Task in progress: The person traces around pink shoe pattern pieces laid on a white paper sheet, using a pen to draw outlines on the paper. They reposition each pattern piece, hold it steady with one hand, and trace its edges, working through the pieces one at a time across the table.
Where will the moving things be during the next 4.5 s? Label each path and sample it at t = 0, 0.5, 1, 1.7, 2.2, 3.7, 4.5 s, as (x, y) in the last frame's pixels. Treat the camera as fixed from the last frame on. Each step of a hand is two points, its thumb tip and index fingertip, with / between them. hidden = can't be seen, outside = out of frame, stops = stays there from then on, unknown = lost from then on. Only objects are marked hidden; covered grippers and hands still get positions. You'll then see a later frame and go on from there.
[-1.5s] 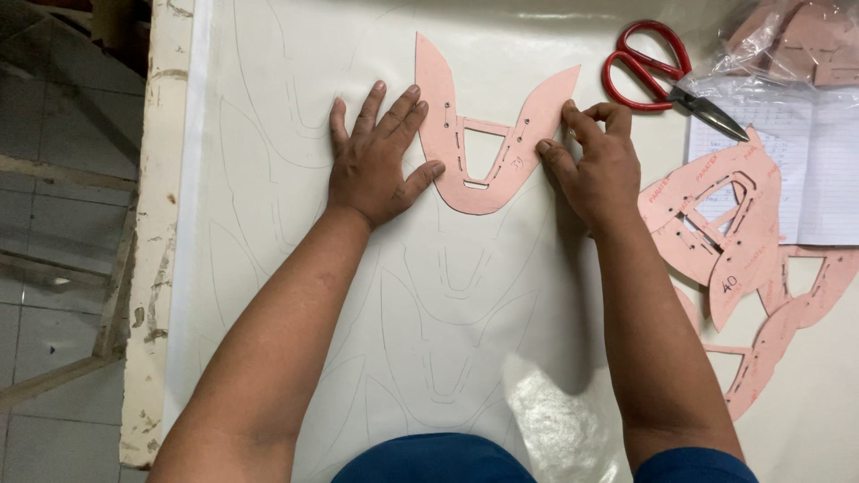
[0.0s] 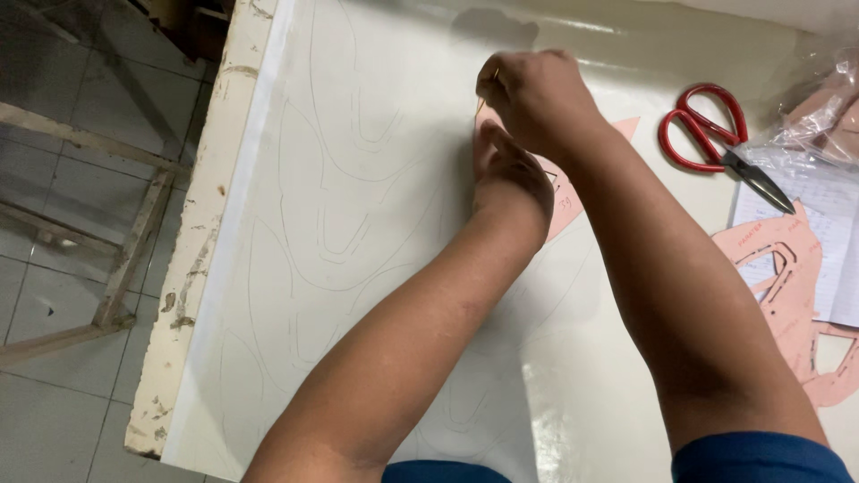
thin yellow pen: (489, 83) (504, 46) (524, 144) (529, 164) (567, 168) (593, 145) (589, 151)
left hand: (514, 206)/(519, 169) (520, 144)/(479, 101) (486, 179)/(496, 152) (484, 175)/(496, 152) (484, 179)/(499, 146) (489, 177)/(538, 153) (488, 179)/(540, 153)
right hand: (486, 85)/(491, 92) (502, 41)/(506, 42) (529, 138)/(532, 135) (532, 172)/(533, 168) (574, 164)/(576, 161) (594, 137)/(592, 140) (583, 145)/(582, 148)

